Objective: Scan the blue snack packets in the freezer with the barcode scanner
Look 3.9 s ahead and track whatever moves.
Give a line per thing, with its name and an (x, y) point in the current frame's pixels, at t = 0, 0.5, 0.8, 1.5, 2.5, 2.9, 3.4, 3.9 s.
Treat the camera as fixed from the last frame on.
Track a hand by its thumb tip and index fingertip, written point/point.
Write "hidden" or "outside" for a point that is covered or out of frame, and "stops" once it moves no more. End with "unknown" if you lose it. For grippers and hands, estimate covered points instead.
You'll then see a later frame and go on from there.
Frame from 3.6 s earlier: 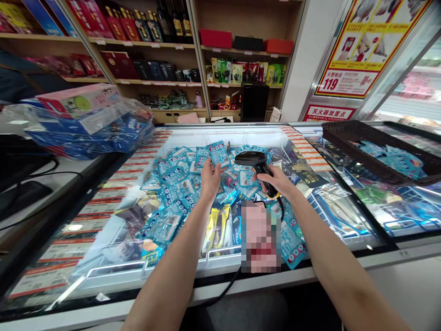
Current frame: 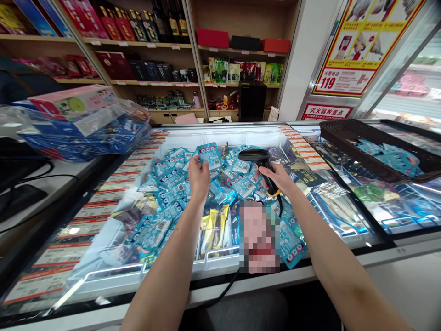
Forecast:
black barcode scanner: (261, 164) (269, 160) (270, 159) (266, 161) (260, 165) (258, 166) (258, 167) (263, 163)
blue snack packet: (212, 161) (206, 163) (202, 167) (202, 167) hidden hidden hidden hidden
blue snack packet: hidden (222, 189) (223, 186) (227, 176) (219, 161) (222, 162) (219, 161) (191, 162)
right hand: (261, 168)/(258, 172) (267, 161)/(265, 166) (266, 161)/(264, 168) (264, 164)/(263, 168) (258, 171)/(258, 175) (257, 174)/(256, 176) (257, 174)/(256, 177) (261, 167)/(260, 170)

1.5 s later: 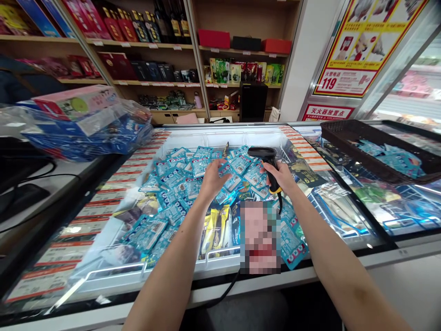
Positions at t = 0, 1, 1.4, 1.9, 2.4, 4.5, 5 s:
black barcode scanner: (267, 161) (261, 165) (259, 167) (259, 167) (264, 164) (265, 164) (262, 167)
blue snack packet: (228, 177) (220, 162) (223, 162) (220, 162) (192, 162) hidden hidden
left hand: (230, 175)/(226, 162) (213, 161)/(208, 158) (216, 161)/(213, 157) (212, 161)/(209, 156) (204, 166)/(197, 158) (223, 162)/(221, 160) (223, 163)/(220, 164)
right hand: (265, 164)/(263, 168) (259, 171)/(259, 175) (258, 174)/(257, 176) (258, 174)/(257, 177) (262, 167)/(261, 171) (262, 167)/(261, 171) (261, 173)/(259, 176)

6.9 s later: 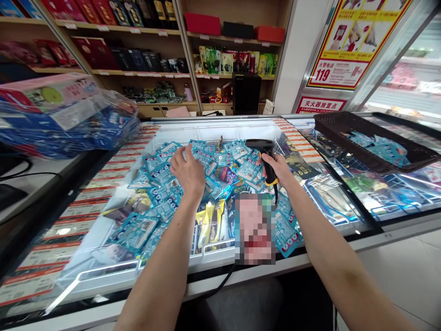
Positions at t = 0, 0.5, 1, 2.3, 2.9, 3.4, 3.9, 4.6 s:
black barcode scanner: (265, 154) (268, 154) (265, 156) (260, 156) (257, 159) (255, 161) (258, 157) (270, 152)
left hand: (198, 159)/(192, 145) (222, 165)/(220, 162) (229, 165)/(221, 155) (207, 153)/(198, 148) (207, 153)/(199, 147) (208, 154)/(199, 148) (205, 151)/(195, 145) (201, 157)/(200, 148)
right hand: (262, 154)/(260, 163) (265, 154)/(262, 161) (262, 155)/(259, 160) (258, 162)/(256, 167) (256, 166)/(254, 170) (254, 169)/(252, 170) (257, 163)/(255, 166) (267, 152)/(264, 157)

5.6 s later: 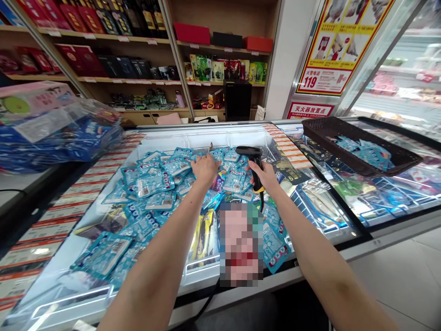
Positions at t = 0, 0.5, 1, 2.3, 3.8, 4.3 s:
black barcode scanner: (254, 160) (254, 161) (253, 161) (242, 169) (246, 166) (252, 163)
blue snack packet: (218, 158) (218, 162) hidden (197, 160) (189, 165) hidden
left hand: (219, 161)/(211, 159) (221, 170)/(211, 161) unknown
right hand: (250, 162)/(248, 167) (250, 163)/(249, 168) (249, 164)/(248, 169) (241, 177)/(241, 180) (244, 172)/(244, 177) (248, 167)/(248, 172)

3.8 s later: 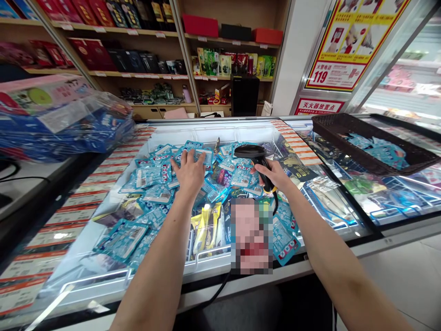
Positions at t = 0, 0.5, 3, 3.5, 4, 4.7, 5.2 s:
black barcode scanner: (258, 159) (263, 156) (253, 163) (253, 164) (263, 156) (266, 155) (267, 155)
blue snack packet: hidden hidden (216, 155) (216, 154) (206, 157) stops
left hand: (203, 165)/(205, 154) (209, 166)/(217, 155) (220, 159)/(213, 152) (220, 159)/(212, 153) (211, 161)/(198, 151) (245, 172)/(246, 172) (253, 181)/(249, 165)
right hand: (256, 165)/(255, 170) (260, 160)/(258, 166) (251, 170)/(250, 173) (251, 171)/(249, 172) (260, 159)/(258, 165) (263, 156)/(261, 162) (265, 156)/(259, 161)

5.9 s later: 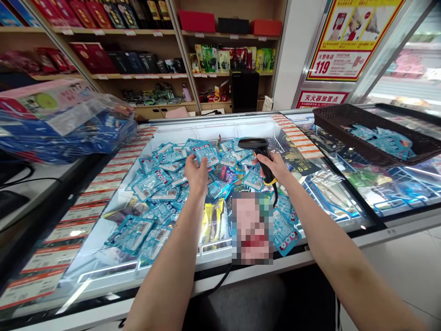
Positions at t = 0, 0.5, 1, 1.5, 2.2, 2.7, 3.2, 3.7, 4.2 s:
black barcode scanner: (260, 152) (255, 156) (252, 158) (256, 156) (261, 152) (259, 154) stops
blue snack packet: (206, 156) (206, 152) (209, 151) (198, 149) (197, 158) (188, 159) hidden hidden hidden
blue snack packet: hidden hidden hidden hidden hidden hidden (232, 156) (230, 156) (215, 150)
left hand: (208, 156)/(200, 156) (209, 154)/(202, 155) (214, 153)/(204, 154) (201, 155)/(195, 149) (217, 166)/(219, 158) (208, 165)/(213, 160) (234, 159)/(228, 157) (237, 159)/(231, 158) (214, 152)/(206, 151)
right hand: (258, 156)/(257, 161) (254, 162)/(252, 166) (251, 166)/(250, 169) (253, 161)/(253, 165) (257, 155)/(257, 162) stops

